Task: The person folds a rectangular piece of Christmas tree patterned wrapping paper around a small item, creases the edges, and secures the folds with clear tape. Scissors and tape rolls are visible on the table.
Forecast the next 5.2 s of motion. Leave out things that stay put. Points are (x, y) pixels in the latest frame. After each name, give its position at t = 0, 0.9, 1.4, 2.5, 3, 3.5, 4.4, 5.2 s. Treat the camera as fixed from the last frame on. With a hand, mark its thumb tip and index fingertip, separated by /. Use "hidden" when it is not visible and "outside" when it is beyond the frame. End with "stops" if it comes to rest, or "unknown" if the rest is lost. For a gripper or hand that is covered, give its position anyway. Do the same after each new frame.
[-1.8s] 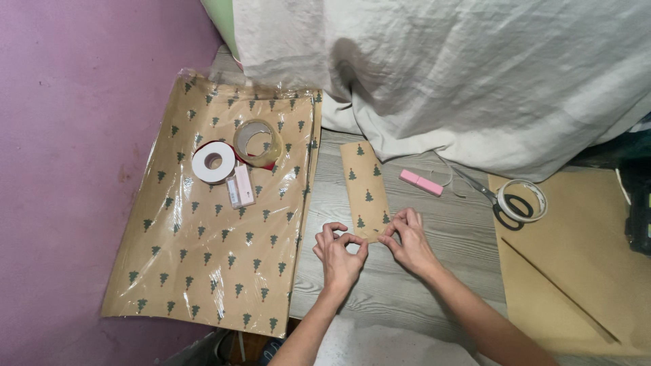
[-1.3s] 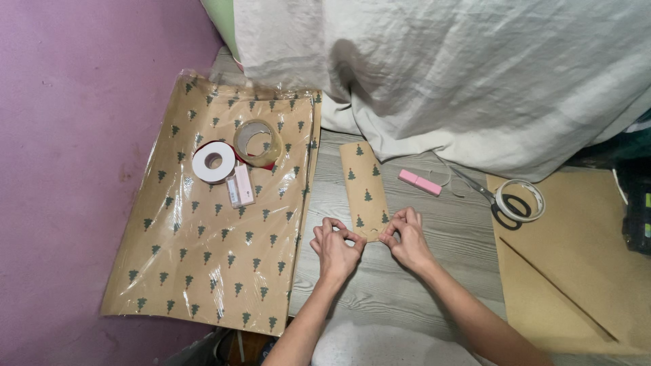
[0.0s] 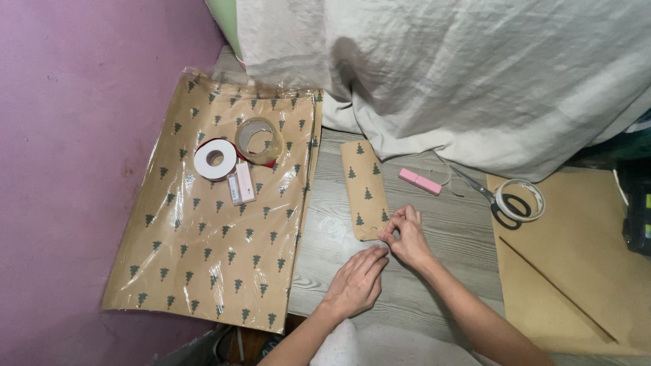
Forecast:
folded Christmas tree wrapping paper piece: (366, 190) (366, 190) (367, 191) (367, 191) (368, 193) (367, 191) (368, 190) (354, 197)
left hand: (377, 276)/(385, 258) (375, 272)/(374, 241) (375, 271)/(374, 246) (365, 264)/(374, 240) (356, 258)/(362, 247) (357, 259)/(368, 241) (365, 249)/(374, 239) (375, 233)/(372, 231)
right hand: (381, 236)/(389, 234) (381, 235)/(389, 234) (395, 227)/(395, 227) (387, 237)/(396, 230) (388, 238)/(393, 229) (392, 240)/(374, 230) (394, 246)/(377, 231) (394, 232)/(401, 210)

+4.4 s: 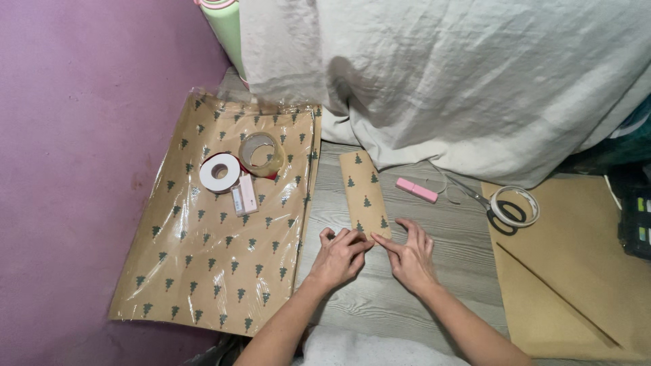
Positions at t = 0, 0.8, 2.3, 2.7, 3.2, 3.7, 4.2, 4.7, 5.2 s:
folded Christmas tree wrapping paper piece: (365, 197) (353, 204) (360, 217) (359, 219) (361, 236) (364, 228) stops
left hand: (363, 254)/(372, 244) (373, 239)/(370, 237) (396, 230)/(397, 226) (406, 231)/(398, 225) (392, 233)/(388, 229) (391, 233)/(393, 229) (394, 233)/(394, 230) (395, 234)/(390, 224) (399, 234)/(397, 226)
right hand: (392, 252)/(375, 237) (392, 237)/(397, 216) (420, 232)/(420, 222) (420, 232)/(420, 223) (422, 231)/(425, 223) (428, 231)/(430, 224) (420, 230)/(427, 233) stops

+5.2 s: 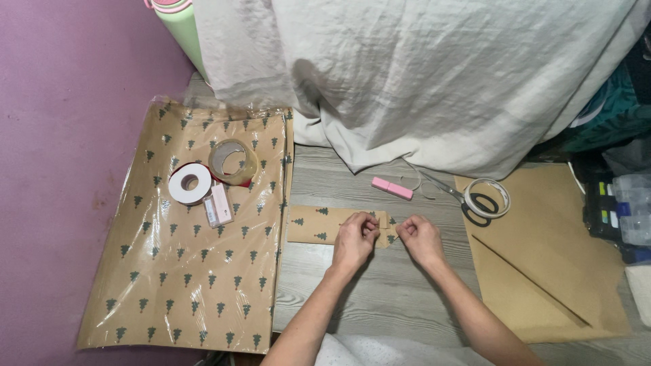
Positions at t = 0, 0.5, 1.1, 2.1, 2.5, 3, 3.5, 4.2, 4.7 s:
folded Christmas tree wrapping paper piece: (341, 227) (340, 220) (352, 200) (344, 204) (343, 203) (343, 204) (342, 204) (343, 204) (341, 199)
left hand: (377, 231)/(374, 223) (380, 240)/(385, 231) (367, 248)/(369, 245) (327, 250)/(335, 230) (354, 255)/(349, 236) (347, 230)/(345, 227) (349, 236)/(348, 232) (350, 257)/(353, 247) (349, 250)/(345, 246)
right hand: (398, 228)/(405, 230) (397, 233)/(403, 236) (390, 244)/(389, 236) (371, 259)/(364, 248) (377, 262)/(364, 251) (374, 263)/(364, 252) (373, 262)/(364, 252) (368, 256)/(366, 250) (363, 249)/(364, 243)

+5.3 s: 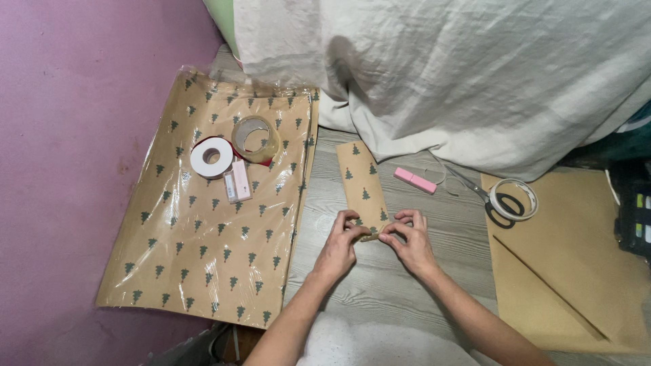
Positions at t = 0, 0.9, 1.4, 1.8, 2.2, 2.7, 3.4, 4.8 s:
left hand: (352, 240)/(367, 232) (361, 232)/(363, 230) (368, 232)/(362, 233) (368, 233)/(363, 233) (370, 235)/(377, 226) (368, 240)/(377, 229) (347, 225)/(354, 214) (358, 245)/(370, 231)
right hand: (380, 239)/(386, 233) (377, 234)/(384, 229) (377, 233)/(385, 229) (378, 234)/(385, 230) (377, 233)/(395, 218) (388, 241)/(396, 218) (378, 238)/(387, 236) (378, 236)/(387, 236)

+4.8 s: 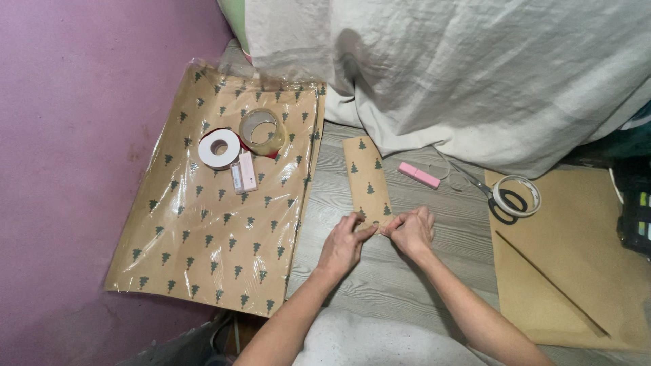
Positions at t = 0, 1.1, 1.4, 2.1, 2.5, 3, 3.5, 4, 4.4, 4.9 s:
folded Christmas tree wrapping paper piece: (367, 184) (365, 186) (364, 184) (373, 189) (389, 193) (388, 194) (377, 186) (380, 188) (388, 194) (380, 194)
left hand: (361, 240)/(374, 226) (356, 252)/(371, 238) (346, 239)/(363, 239) (357, 233)/(369, 218) (368, 233)/(373, 225) (365, 234)/(372, 232) (364, 235)/(366, 228) (363, 230)/(365, 228) (360, 244)/(363, 247) (366, 239)/(372, 228)
right hand: (382, 232)/(391, 233) (392, 226)/(409, 227) (381, 232)/(405, 231) (382, 236)/(403, 238) (382, 240)/(403, 239) (394, 238)/(403, 231) (387, 232)/(391, 229) (384, 234)/(390, 229) (392, 247)/(392, 239) (386, 248)/(396, 239)

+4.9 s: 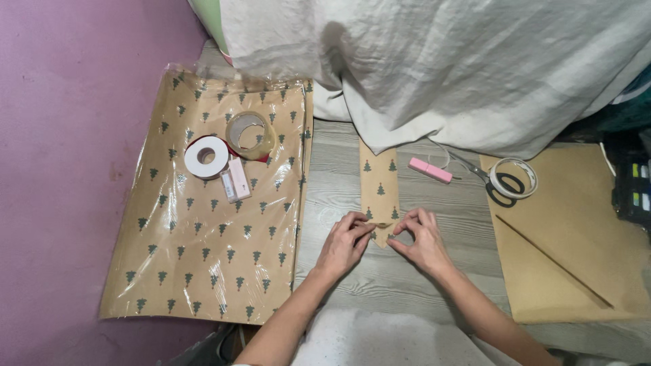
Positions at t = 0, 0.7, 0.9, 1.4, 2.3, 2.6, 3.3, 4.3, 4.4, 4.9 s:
left hand: (369, 237)/(375, 225) (375, 246)/(373, 236) (376, 242)/(373, 235) (376, 231)/(370, 229) (379, 232)/(370, 231) (379, 233)/(369, 232) (370, 233)/(381, 225) (374, 245)/(378, 241) (374, 245)/(377, 241) (381, 235)/(374, 232)
right hand: (390, 244)/(399, 233) (391, 246)/(388, 228) (391, 247)/(389, 227) (392, 236)/(398, 231) (392, 237)/(399, 234) (393, 237)/(399, 234) (401, 232)/(399, 227) (406, 245)/(399, 240) (405, 244)/(399, 240) (393, 234)/(398, 231)

